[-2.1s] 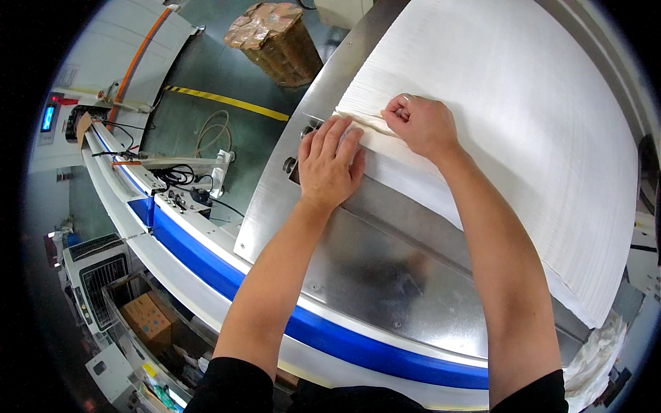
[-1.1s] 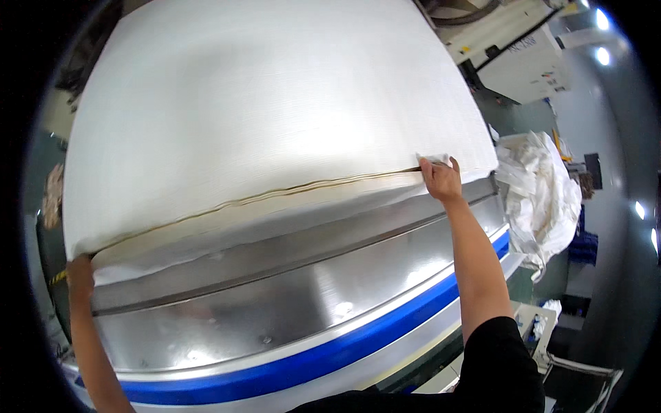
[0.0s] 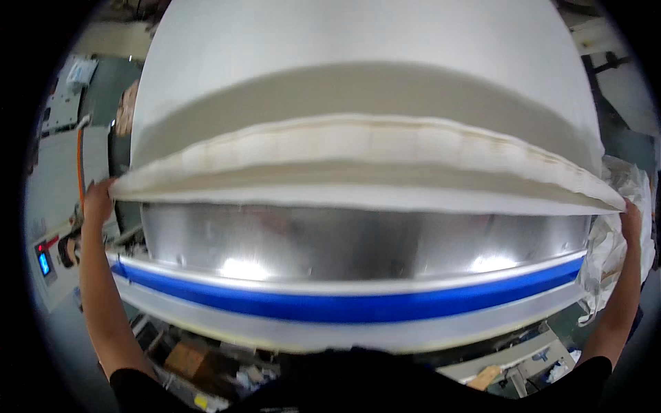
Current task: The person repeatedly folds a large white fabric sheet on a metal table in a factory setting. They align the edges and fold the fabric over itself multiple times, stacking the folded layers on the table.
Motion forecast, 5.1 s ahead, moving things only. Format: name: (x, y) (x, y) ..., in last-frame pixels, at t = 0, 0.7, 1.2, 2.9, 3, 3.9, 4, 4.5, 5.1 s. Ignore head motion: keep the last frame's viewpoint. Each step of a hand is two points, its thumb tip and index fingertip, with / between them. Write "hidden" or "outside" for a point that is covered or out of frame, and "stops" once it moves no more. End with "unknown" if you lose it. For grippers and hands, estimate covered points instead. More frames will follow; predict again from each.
folded white fabric bundle: (362, 161) (351, 304) (339, 306) (133, 285) (133, 285) (133, 285) (133, 285) hidden hidden
folded white fabric bundle: hidden hidden hidden hidden hidden (196, 156) (197, 159) (250, 148) (414, 148)
left hand: (107, 192)/(114, 181) (172, 296)/(174, 292) (152, 267)/(150, 259) (189, 197)/(179, 185) (189, 197)/(179, 185) (156, 165)/(146, 158) (157, 171)/(148, 165) (154, 181)/(151, 162) (137, 166)/(140, 164)
right hand: (623, 214)/(623, 199) (572, 291)/(572, 291) (553, 301)/(556, 292) (151, 136)/(157, 129) (152, 135)/(158, 129) (154, 130)/(161, 124) (153, 130)/(160, 125) (329, 119)/(351, 127) (570, 162)/(570, 160)

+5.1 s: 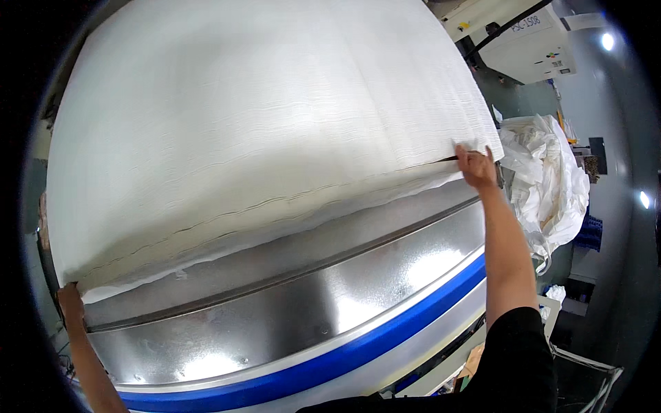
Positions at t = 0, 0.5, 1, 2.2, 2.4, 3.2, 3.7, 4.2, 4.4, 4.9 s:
folded white fabric bundle: (294, 213) (259, 225) (181, 257) (164, 254) (194, 254) (304, 218) (239, 255) (307, 372) stops
left hand: (70, 288)/(72, 285) (74, 289)/(77, 280) (80, 295)/(73, 286) (89, 305)/(81, 287) (88, 307)/(83, 286) (73, 300)/(73, 294) (58, 314)/(61, 299) (135, 409)/(139, 398) outside/(152, 403) outside/(165, 399)
right hand: (461, 154)/(461, 151) (497, 164)/(493, 156) (499, 166)/(494, 153) (99, 294)/(108, 280) (170, 245)/(195, 246) (488, 165)/(485, 160) (531, 165)/(526, 155) (529, 244)/(523, 240) (522, 259)/(520, 257) (519, 258)/(519, 258)

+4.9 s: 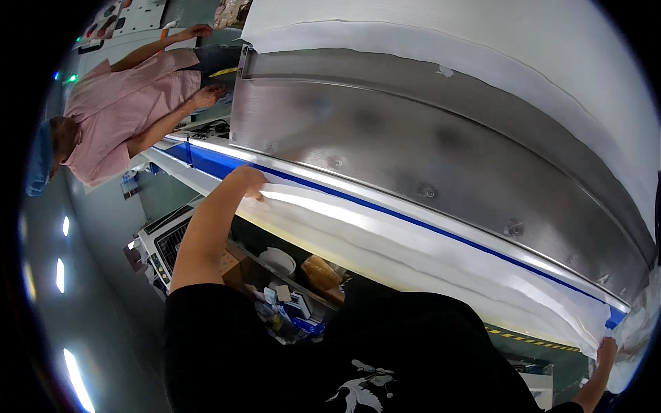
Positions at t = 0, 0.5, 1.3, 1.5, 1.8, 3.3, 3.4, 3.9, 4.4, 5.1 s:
folded white fabric bundle: (434, 258) (429, 251) (421, 239) (159, 131) (159, 131) (159, 131) (159, 131) hidden hidden hidden
folded white fabric bundle: hidden hidden hidden hidden hidden hidden hidden (339, 38) (342, 45) (522, 99)
left hand: (261, 201)/(266, 187) (217, 167)/(215, 166) (281, 150)/(281, 138) (286, 148)/(285, 139) (328, 156)/(331, 146) (318, 88)/(307, 72) (316, 88)/(305, 72) (270, 43)/(261, 26) (270, 56)/(265, 45) (259, 50)/(264, 46)
right hand: (603, 346)/(603, 347) (599, 347)/(601, 346) (560, 307)/(568, 294) (561, 305)/(568, 295) (546, 293)/(551, 285) (282, 16)/(291, 13) (284, 15)/(292, 13) (284, 14)/(293, 11) (282, 19)/(289, 18) (642, 180)/(636, 193)

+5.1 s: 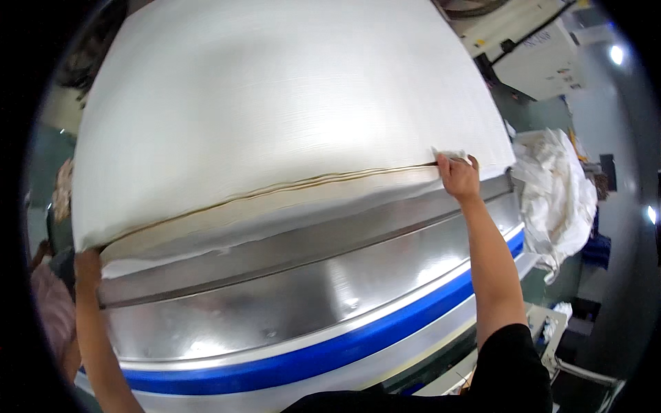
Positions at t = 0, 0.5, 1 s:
folded white fabric bundle: (289, 204) (339, 202) (316, 203)
left hand: (92, 262)/(94, 255) (81, 263)/(81, 264) (72, 273)/(74, 265)
right hand: (439, 156)/(442, 168) (499, 169)/(495, 165) (523, 168)/(516, 160)

